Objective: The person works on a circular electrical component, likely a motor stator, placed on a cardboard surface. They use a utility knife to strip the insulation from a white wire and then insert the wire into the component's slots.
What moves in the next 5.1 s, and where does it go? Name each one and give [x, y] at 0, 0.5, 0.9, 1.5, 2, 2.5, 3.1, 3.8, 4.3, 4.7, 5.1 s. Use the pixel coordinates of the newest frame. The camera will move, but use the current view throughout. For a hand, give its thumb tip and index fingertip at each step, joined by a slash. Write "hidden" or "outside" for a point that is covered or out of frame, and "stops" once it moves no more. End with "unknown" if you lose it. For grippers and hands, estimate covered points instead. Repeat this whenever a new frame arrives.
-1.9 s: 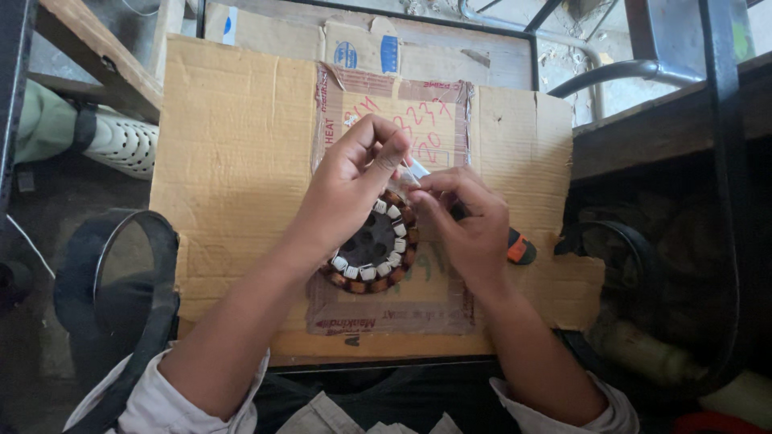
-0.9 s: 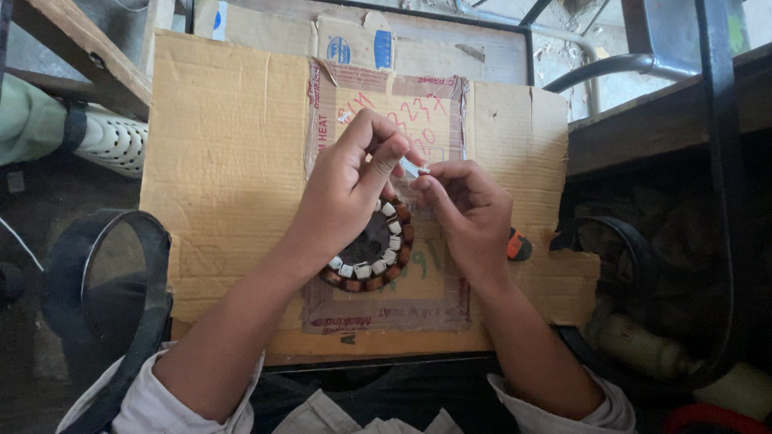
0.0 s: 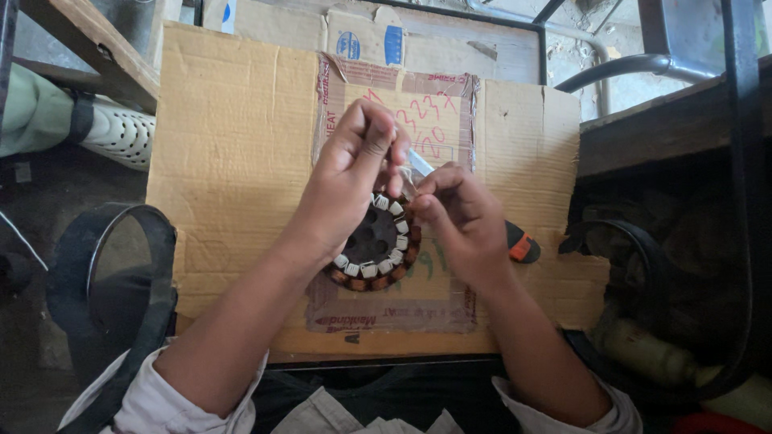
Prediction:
short wavy white wire sleeve: [408, 180] [409, 189] [336, 142] [206, 56] stops
left hand: [388, 123]/[392, 139] [395, 127]/[397, 148] [315, 74]/[276, 44] [428, 168]/[431, 163] [408, 140]/[406, 140] [395, 127]/[401, 132] [421, 153]/[407, 125] [433, 178]/[412, 152] [433, 177]/[413, 155] [436, 183]/[416, 154] [429, 177]/[400, 153]
right hand: [423, 201]/[425, 197] [426, 216]/[436, 227] [425, 219]/[435, 230] [430, 180]/[418, 181] [431, 178]/[423, 193] [425, 181]/[441, 211] [420, 187]/[431, 211] [449, 169]/[445, 163] [444, 175]/[446, 173] stops

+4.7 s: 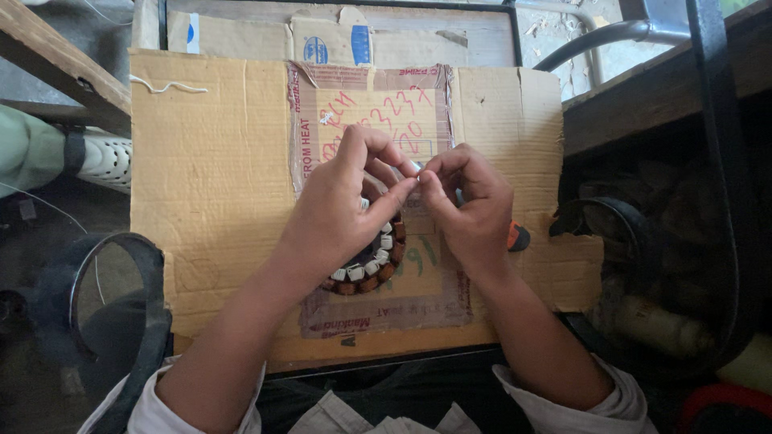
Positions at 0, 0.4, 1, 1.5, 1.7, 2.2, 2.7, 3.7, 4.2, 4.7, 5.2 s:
left hand: [414, 184]/[389, 157] [406, 178]/[374, 158] [400, 170]/[367, 159] [402, 177]/[373, 169] [403, 179]/[373, 173] [408, 191]/[382, 183] [409, 195]/[384, 185] [418, 189]/[394, 160] [403, 177]/[377, 154] [406, 186]/[381, 161] [407, 192]/[391, 177]
right hand: [424, 175]/[427, 175] [423, 175]/[427, 176] [419, 172]/[421, 172] [419, 177]/[418, 171] [421, 177]/[421, 175] [424, 187]/[425, 184] [427, 195]/[428, 189] [427, 183]/[432, 182] [418, 180]/[420, 169] stops

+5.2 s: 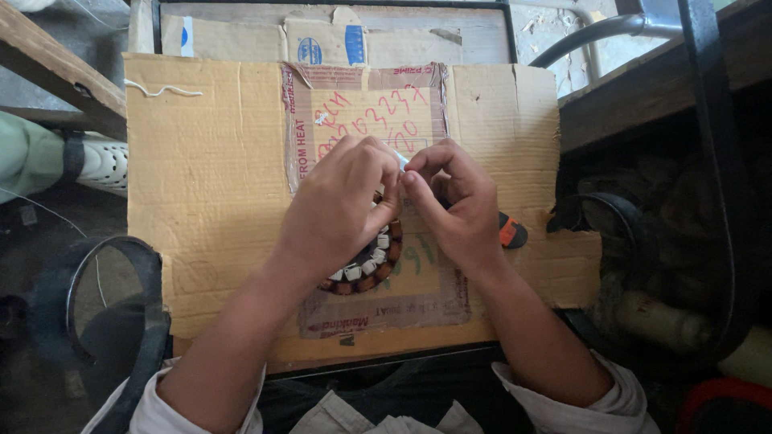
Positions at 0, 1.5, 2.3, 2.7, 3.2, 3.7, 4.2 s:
left hand: [400, 193]/[383, 179] [384, 175]/[379, 164] [444, 208]/[447, 206] [473, 285]/[490, 280] [464, 354]/[465, 347] [421, 308]/[417, 310] [432, 311]/[428, 313]
right hand: [409, 177]/[411, 169] [415, 166]/[418, 165] [518, 255]/[478, 243] [542, 332]/[526, 321] [526, 389]/[519, 379] [576, 335]/[588, 326] [624, 312]/[624, 305]

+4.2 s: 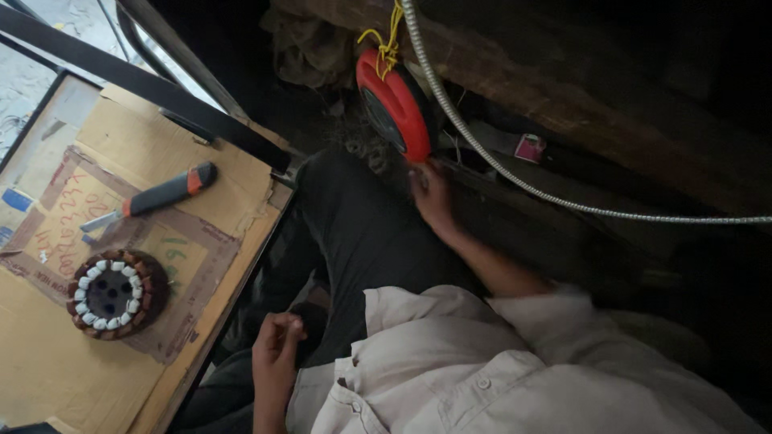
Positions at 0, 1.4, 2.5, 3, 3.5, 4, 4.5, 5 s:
thin white wire: hidden [370, 302] [14, 308] outside [4, 294] outside outside outside
left hand: [297, 321]/[298, 324] [269, 372]/[266, 375] outside outside [2, 316]/outside outside outside outside
right hand: [408, 170]/[405, 165] [295, 384]/[289, 381] [37, 290]/[38, 288] [4, 281]/[10, 275] [8, 272]/[23, 265] [16, 288]/[26, 279] [21, 303]/[24, 294] [34, 326]/outside

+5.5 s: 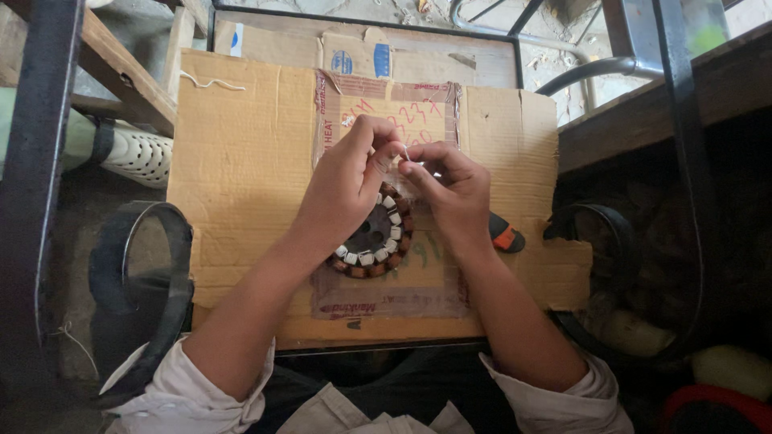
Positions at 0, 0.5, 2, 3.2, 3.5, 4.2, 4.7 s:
thin white wire: [404, 156] [407, 154] [413, 153] [408, 150] [409, 156] [411, 146] [391, 143]
left hand: [397, 148]/[387, 140] [406, 152]/[396, 143] [402, 166]/[395, 148] [403, 155]/[403, 146] [405, 159]/[405, 151] [398, 151]/[399, 136] [371, 158]/[373, 141]
right hand: [406, 167]/[407, 159] [417, 161]/[424, 166] [425, 154]/[430, 162] [414, 157]/[413, 132] [418, 154]/[415, 144] [438, 140]/[436, 140] [410, 129]/[409, 123]

